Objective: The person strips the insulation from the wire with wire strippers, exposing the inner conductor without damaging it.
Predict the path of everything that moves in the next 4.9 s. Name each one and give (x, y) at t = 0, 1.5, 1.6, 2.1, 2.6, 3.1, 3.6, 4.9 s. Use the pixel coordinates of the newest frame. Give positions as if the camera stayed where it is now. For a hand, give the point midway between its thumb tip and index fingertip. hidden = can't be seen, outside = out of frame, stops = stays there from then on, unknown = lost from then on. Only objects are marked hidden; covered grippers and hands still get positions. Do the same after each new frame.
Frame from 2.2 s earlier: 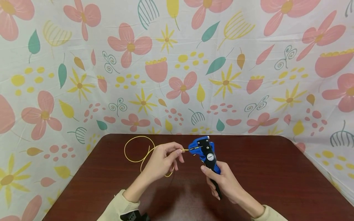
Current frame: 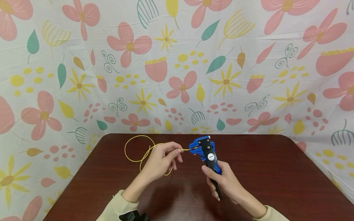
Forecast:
blue and black wire strippers: (210, 159) (211, 158) (211, 158) (211, 158) (211, 158) (211, 158) (218, 153) (211, 160)
right hand: (210, 170) (210, 168) (210, 169) (209, 168) (210, 168) (211, 169) (216, 164) (209, 172)

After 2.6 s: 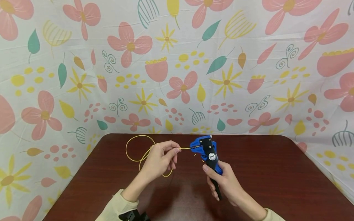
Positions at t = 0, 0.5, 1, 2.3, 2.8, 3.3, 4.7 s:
blue and black wire strippers: (211, 158) (211, 158) (218, 154) (211, 160) (212, 161) (211, 161) (213, 158)
right hand: (210, 169) (211, 169) (216, 164) (209, 173) (211, 173) (210, 173) (213, 169)

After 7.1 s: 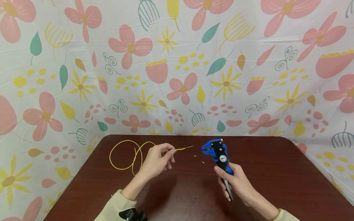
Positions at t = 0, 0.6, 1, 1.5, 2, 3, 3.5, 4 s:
blue and black wire strippers: (222, 160) (223, 161) (226, 163) (230, 166) (233, 166) (237, 168) stops
left hand: (182, 152) (183, 155) (187, 157) (189, 159) (191, 160) (191, 157) (182, 152) (166, 152)
right hand: (223, 171) (224, 171) (227, 172) (232, 174) (236, 174) (245, 171) (247, 171) (250, 174)

